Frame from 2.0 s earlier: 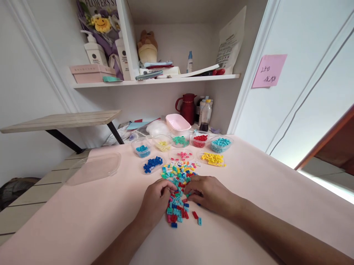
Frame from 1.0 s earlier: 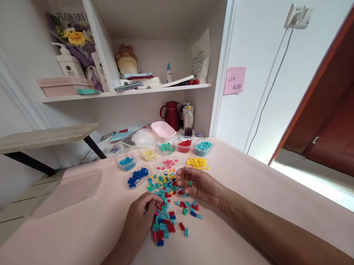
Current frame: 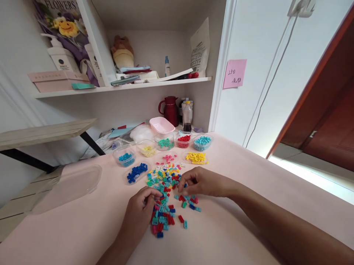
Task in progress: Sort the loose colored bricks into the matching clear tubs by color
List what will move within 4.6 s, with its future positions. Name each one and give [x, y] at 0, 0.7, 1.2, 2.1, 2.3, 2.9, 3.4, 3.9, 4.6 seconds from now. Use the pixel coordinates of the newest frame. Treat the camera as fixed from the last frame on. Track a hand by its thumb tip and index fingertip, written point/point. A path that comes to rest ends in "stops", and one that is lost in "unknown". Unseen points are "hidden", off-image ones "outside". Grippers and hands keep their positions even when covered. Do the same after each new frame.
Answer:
left hand: [154, 196]/[161, 198] [154, 197]/[162, 200] [155, 195]/[162, 199] [153, 199]/[163, 202] [151, 200]/[162, 202] [152, 195]/[161, 198] [127, 186]/[130, 182] [134, 188]/[139, 184] [138, 189]/[143, 188]
right hand: [183, 197]/[180, 194] [178, 177]/[182, 182] [182, 164]/[178, 170] [182, 130]/[180, 137] [177, 108]/[169, 114] [183, 164]/[185, 170] [199, 192]/[193, 194] [191, 197]/[182, 194] [197, 197]/[194, 196]

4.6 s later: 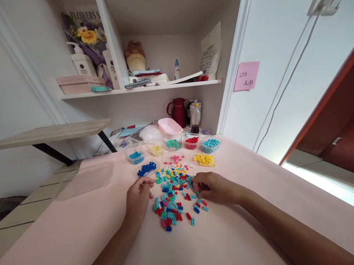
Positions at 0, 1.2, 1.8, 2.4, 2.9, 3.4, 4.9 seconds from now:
left hand: [148, 185]/[153, 184] [161, 194]/[171, 196] [164, 199]/[177, 202] [165, 202]/[180, 195] [165, 203]/[180, 196] [165, 203]/[182, 195] [162, 191]/[170, 193]
right hand: [205, 196]/[201, 195] [197, 192]/[196, 192] [190, 201]/[190, 200] [191, 199]/[190, 200] [192, 198]/[192, 202] [187, 196]/[186, 196] [200, 162]/[194, 165]

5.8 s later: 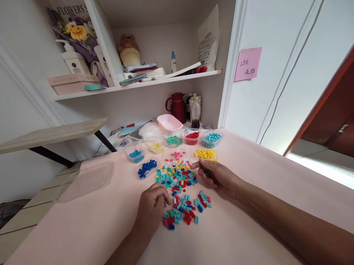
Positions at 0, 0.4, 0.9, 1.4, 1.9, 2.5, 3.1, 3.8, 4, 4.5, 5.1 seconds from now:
small green brick: [208, 174] [212, 175] [211, 175] [210, 174] [210, 175] [210, 175] [216, 190] [218, 190] [219, 191] [208, 181] [207, 179]
left hand: [162, 199]/[171, 208] [165, 206]/[179, 216] [160, 196]/[174, 196] [162, 197]/[172, 202] [160, 195]/[172, 195] [165, 209]/[179, 224] [165, 194]/[176, 192] [161, 191]/[172, 193] [161, 190]/[171, 194] [163, 193]/[172, 198] [162, 192]/[172, 197]
right hand: [200, 160]/[193, 166] [200, 162]/[194, 166] [200, 161]/[194, 167] [201, 160]/[194, 167] [200, 160]/[194, 167] [201, 160]/[194, 166] [201, 159]/[195, 166] [203, 163]/[201, 169] [218, 190]/[225, 188] [215, 184]/[213, 183] [212, 182]/[201, 180]

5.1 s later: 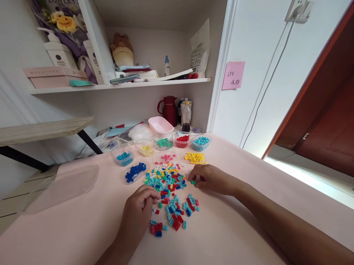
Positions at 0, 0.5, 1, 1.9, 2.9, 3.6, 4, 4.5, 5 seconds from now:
small green brick: [160, 205] [160, 205] [160, 205] [160, 205] [160, 205] [174, 170] hidden hidden hidden
left hand: [150, 198]/[160, 202] [146, 195]/[155, 198] [137, 194]/[146, 191] [137, 195]/[146, 193] [138, 192]/[145, 190] [151, 199]/[168, 197] [148, 194]/[158, 198] [147, 196]/[157, 200] [147, 199]/[162, 196]
right hand: [200, 186]/[190, 183] [200, 186]/[195, 188] [192, 183]/[191, 186] [164, 131]/[163, 131] [160, 204]/[159, 207] [176, 172]/[176, 174] [173, 191]/[167, 194] [174, 192]/[168, 196] [175, 194]/[170, 195]

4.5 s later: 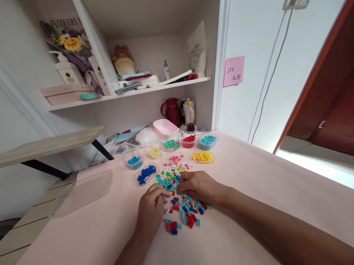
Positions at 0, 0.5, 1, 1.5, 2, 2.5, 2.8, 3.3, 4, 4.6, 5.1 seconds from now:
small green brick: hidden hidden hidden [182, 171] [184, 169] [183, 170] [182, 173] [174, 139] hidden hidden hidden
left hand: [160, 197]/[170, 200] [161, 200]/[174, 196] [164, 202]/[179, 196] [162, 198]/[174, 197] [143, 192]/[151, 186] [155, 198]/[165, 200] [155, 199]/[164, 198] [154, 201]/[164, 201] [155, 198]/[166, 197] [158, 197]/[169, 193] [157, 197]/[170, 188]
right hand: [185, 191]/[179, 196] [186, 193]/[182, 194] [183, 190]/[181, 190] [184, 172]/[185, 173] [184, 170]/[185, 172] [183, 170]/[185, 173] [182, 173]/[184, 175] [173, 140]/[175, 142] [186, 165]/[187, 171] [199, 179]/[189, 184] [190, 190]/[177, 194]

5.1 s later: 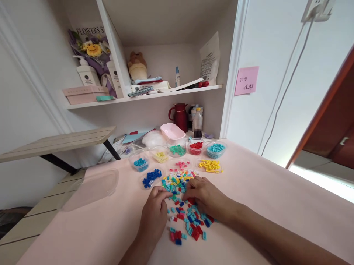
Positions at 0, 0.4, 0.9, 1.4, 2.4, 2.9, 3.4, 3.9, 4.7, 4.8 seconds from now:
small green brick: hidden hidden hidden hidden hidden [186, 199] [189, 190] [196, 181] hidden hidden
left hand: [162, 202]/[175, 194] [163, 203]/[175, 195] [166, 202]/[175, 195] [169, 202]/[175, 196] [171, 205]/[178, 201] [171, 204]/[176, 201] [171, 204]/[176, 202] [170, 201]/[176, 200] stops
right hand: [195, 198]/[182, 201] [195, 199]/[179, 196] [192, 194]/[177, 191] [186, 196]/[177, 195] [184, 197]/[176, 195] [189, 201]/[184, 202] [192, 191]/[189, 191] [198, 182]/[198, 182] [208, 180]/[202, 180] [211, 180]/[204, 180]

